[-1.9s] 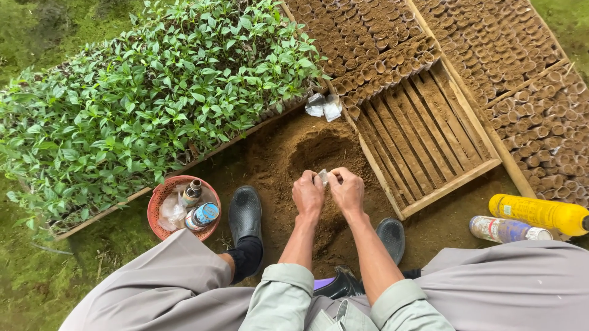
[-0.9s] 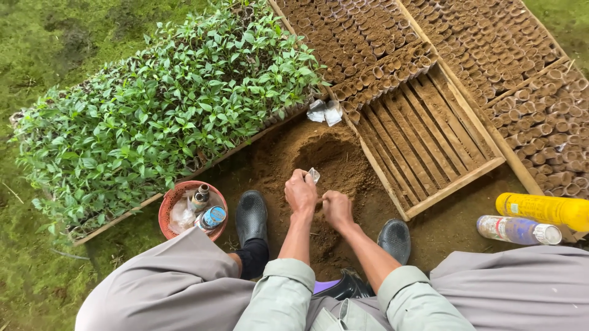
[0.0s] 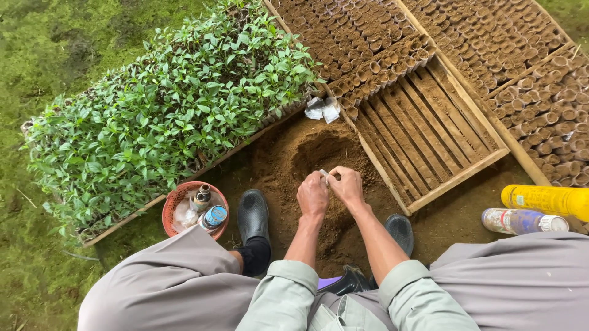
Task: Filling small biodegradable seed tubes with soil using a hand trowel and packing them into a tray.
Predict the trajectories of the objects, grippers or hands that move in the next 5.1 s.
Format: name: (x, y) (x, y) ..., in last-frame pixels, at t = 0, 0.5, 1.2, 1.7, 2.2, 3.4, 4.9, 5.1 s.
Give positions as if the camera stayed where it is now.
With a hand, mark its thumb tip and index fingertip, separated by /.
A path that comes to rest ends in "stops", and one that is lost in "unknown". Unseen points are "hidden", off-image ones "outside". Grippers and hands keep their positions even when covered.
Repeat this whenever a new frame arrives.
left hand: (323, 179)/(324, 181) (322, 180)/(322, 182) (325, 180)/(327, 181) (329, 179)/(330, 179) (317, 181)/(325, 186) (303, 173)/(305, 169) (308, 172)/(310, 169) (308, 172)/(310, 169)
right hand: (326, 178)/(327, 178) (332, 174)/(331, 173) (333, 178)/(327, 171) (335, 185)/(330, 178) (329, 183)/(327, 180) (325, 195)/(329, 181) (325, 173)/(321, 166) (325, 173)/(320, 167)

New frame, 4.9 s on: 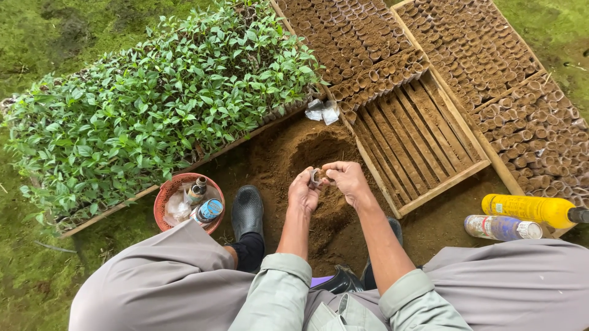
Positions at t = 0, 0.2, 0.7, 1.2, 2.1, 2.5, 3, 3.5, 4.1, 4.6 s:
small translucent seed tube: (315, 177) (316, 176) (317, 176) (319, 178) (319, 177) (320, 179) (313, 176) (308, 167) (317, 172) (321, 172)
right hand: (328, 171)/(324, 165) (328, 172)/(323, 165) (327, 172)/(323, 166) (330, 176)/(324, 167) (320, 186)/(317, 181) (320, 184)/(320, 181) (327, 173)/(327, 163) (308, 183)/(307, 168) (330, 190)/(331, 185) (329, 168)/(329, 165)

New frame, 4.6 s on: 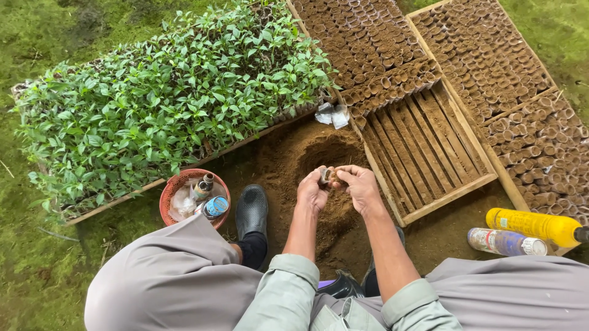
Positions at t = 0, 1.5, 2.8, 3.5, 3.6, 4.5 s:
right hand: (337, 172)/(337, 168) (339, 175)/(335, 167) (333, 178)/(334, 174) (326, 211)/(328, 209) (328, 208)/(328, 208) (339, 169)/(337, 162)

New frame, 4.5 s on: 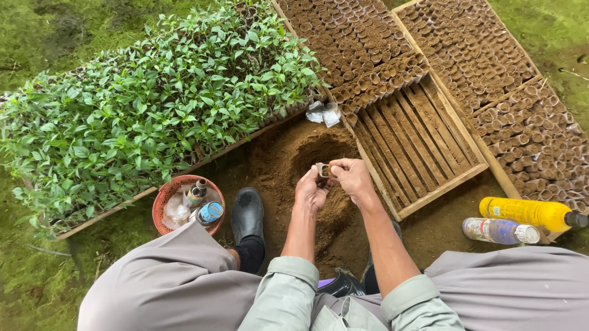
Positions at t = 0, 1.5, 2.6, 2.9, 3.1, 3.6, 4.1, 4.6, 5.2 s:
small translucent seed tube: (324, 171) (326, 168) (316, 168) (318, 168) (320, 166) (322, 166) (335, 165) (370, 127) (360, 116)
left hand: (313, 165)/(317, 166) (318, 163)/(325, 161) (306, 164)/(310, 161) (309, 164)/(311, 160) (311, 164)/(312, 158) (314, 163)/(314, 156) (323, 161)/(325, 154) (353, 145)/(346, 143) (355, 138)/(346, 132)
right hand: (333, 168)/(330, 161) (324, 166)/(329, 165) (327, 194)/(325, 191) (329, 168)/(330, 161) (322, 166)/(321, 160) (321, 165)/(327, 163) (338, 161)/(341, 158) (370, 133)/(370, 129) (354, 122)/(354, 119)

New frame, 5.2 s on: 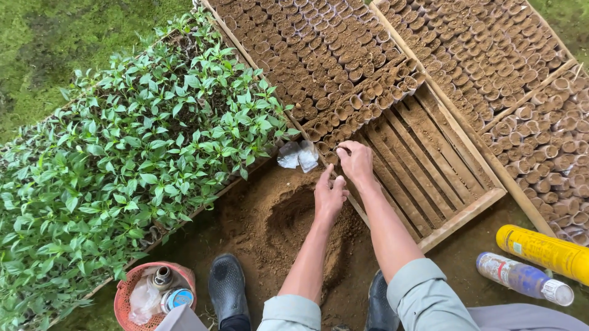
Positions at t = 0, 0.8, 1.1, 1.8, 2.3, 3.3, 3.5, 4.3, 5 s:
small translucent seed tube: hidden (309, 160) (308, 159) (314, 222) (310, 220) (315, 223) (318, 221) (303, 229) (291, 224)
left hand: (339, 178)/(330, 167) (306, 190)/(310, 189) (296, 196)/(299, 193) (300, 209)/(313, 220) (299, 220)/(301, 228) (305, 239)/(305, 224) (314, 243)/(305, 220) (297, 236)/(299, 232) (284, 232)/(284, 227)
right hand: (339, 151)/(339, 146) (320, 162)/(315, 161) (311, 166)/(313, 167) (312, 222)/(316, 228) (321, 226)/(322, 226) (319, 227)/(318, 226) (315, 231)/(316, 229) (306, 233)/(307, 231) (308, 251)/(307, 239)

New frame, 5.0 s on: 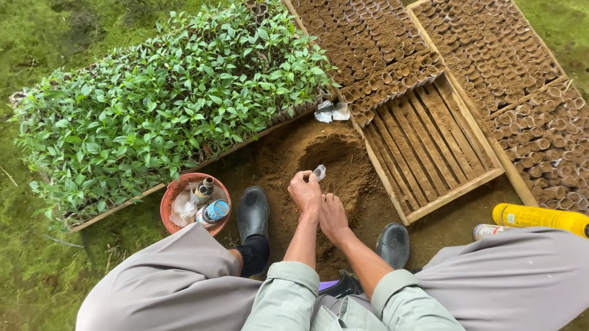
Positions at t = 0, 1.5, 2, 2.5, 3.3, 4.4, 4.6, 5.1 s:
small translucent seed tube: (319, 172) (329, 181) (332, 180) (328, 180) (334, 171) stops
left hand: (314, 177)/(314, 174) (323, 172)/(324, 177) (322, 171)/(326, 176) (321, 172)/(321, 177) (335, 180)/(323, 175) (332, 179)/(332, 180) stops
right hand: (325, 211)/(324, 201) (331, 179)/(332, 179) (331, 183)/(332, 180) (331, 185)/(334, 181) (338, 178)/(339, 174) (332, 178)/(335, 176) stops

